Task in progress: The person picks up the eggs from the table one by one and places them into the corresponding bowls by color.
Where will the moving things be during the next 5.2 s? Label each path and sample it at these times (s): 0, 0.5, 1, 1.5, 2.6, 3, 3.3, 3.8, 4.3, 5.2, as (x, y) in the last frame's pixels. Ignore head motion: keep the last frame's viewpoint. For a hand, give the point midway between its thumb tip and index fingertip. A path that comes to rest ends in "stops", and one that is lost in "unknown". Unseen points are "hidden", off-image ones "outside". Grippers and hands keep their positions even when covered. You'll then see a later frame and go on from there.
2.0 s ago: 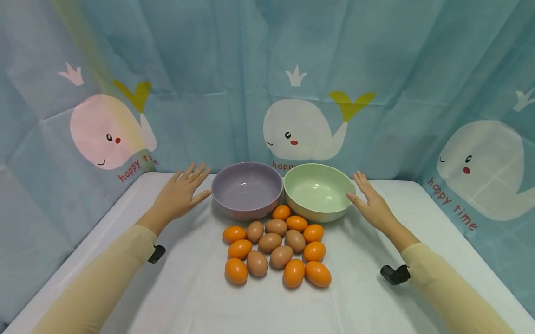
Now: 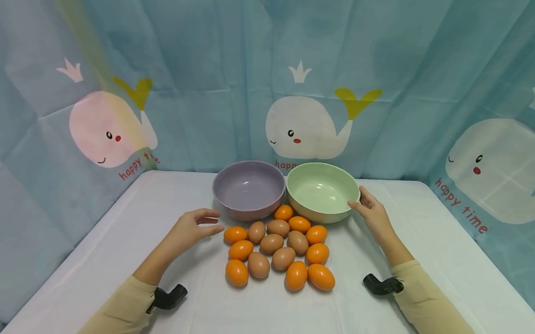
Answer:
orange egg: (236, 236) (236, 236) (237, 235) (237, 235) (238, 224) (252, 216) (268, 207) (286, 194) (302, 186) (319, 179)
left hand: (216, 223) (225, 229) (228, 233) (229, 234) (230, 223) (245, 215) (262, 207) (281, 193) (298, 185) (316, 178)

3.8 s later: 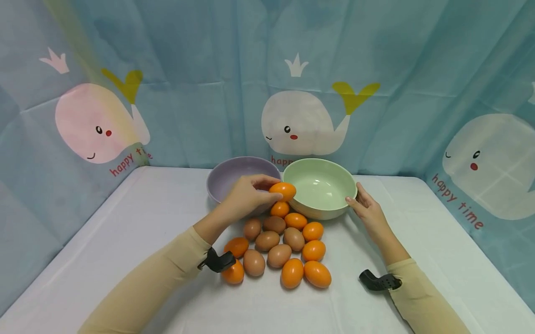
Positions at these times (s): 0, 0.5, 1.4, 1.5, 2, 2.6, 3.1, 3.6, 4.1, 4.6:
orange egg: (283, 191) (298, 182) (315, 175) (318, 176) (321, 180) (323, 185) (320, 189) stops
left hand: (277, 190) (294, 182) (312, 174) (315, 174) (319, 178) (320, 185) (316, 189) (314, 190) stops

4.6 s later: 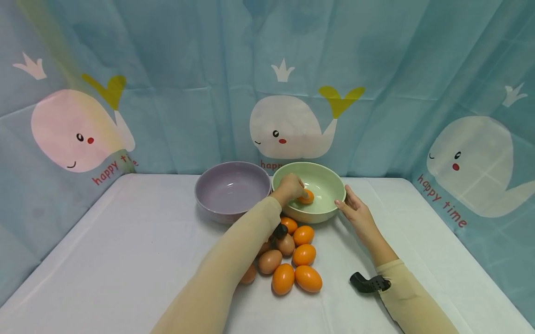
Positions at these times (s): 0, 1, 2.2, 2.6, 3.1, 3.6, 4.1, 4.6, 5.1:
orange egg: (305, 197) (297, 207) stops
left hand: (301, 195) (293, 182) (258, 209) (239, 216) (229, 227) (224, 236) (220, 244) (220, 250) (220, 255)

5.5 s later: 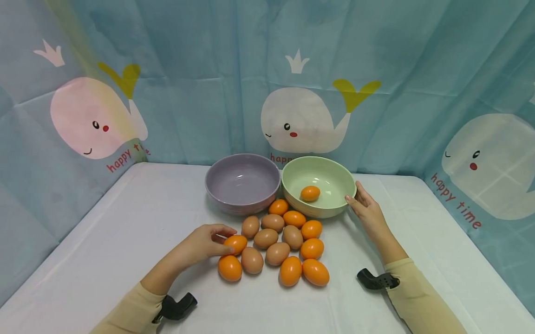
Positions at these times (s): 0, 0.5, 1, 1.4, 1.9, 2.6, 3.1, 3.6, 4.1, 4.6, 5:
orange egg: (235, 245) (234, 243) (236, 233) (248, 220) (264, 205) (284, 188) (297, 176) (305, 169) (309, 165) (312, 164) (316, 167)
left hand: (230, 246) (229, 245) (233, 233) (242, 220) (260, 207) (281, 187) (294, 176) (301, 168) (306, 164) (309, 163) (314, 166)

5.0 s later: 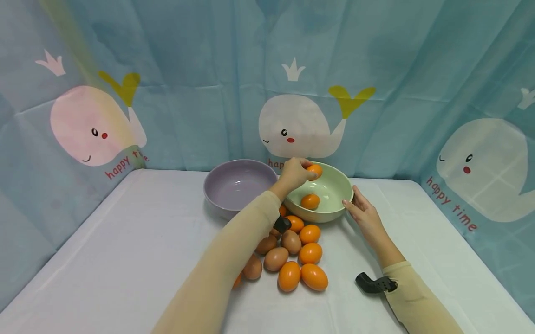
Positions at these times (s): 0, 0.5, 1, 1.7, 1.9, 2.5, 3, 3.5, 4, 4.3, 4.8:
orange egg: (313, 172) (312, 176) (310, 181) (308, 188) (307, 189) (307, 191) stops
left hand: (311, 171) (310, 175) (306, 180) (306, 187) (305, 188) (304, 190) (304, 190) (305, 181) (310, 172) (307, 176) (280, 195)

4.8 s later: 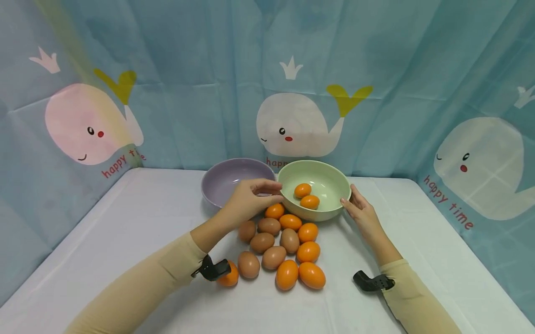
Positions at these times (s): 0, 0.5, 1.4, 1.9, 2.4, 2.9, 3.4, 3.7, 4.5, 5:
orange egg: (227, 274) (227, 274) (227, 274) (227, 274) (231, 274) (230, 275) (230, 276) (231, 275) (229, 273) (227, 260)
left hand: (278, 194) (241, 216) (224, 245) (224, 260) (223, 267) (224, 271) (224, 274) (224, 274) (221, 272) (218, 260)

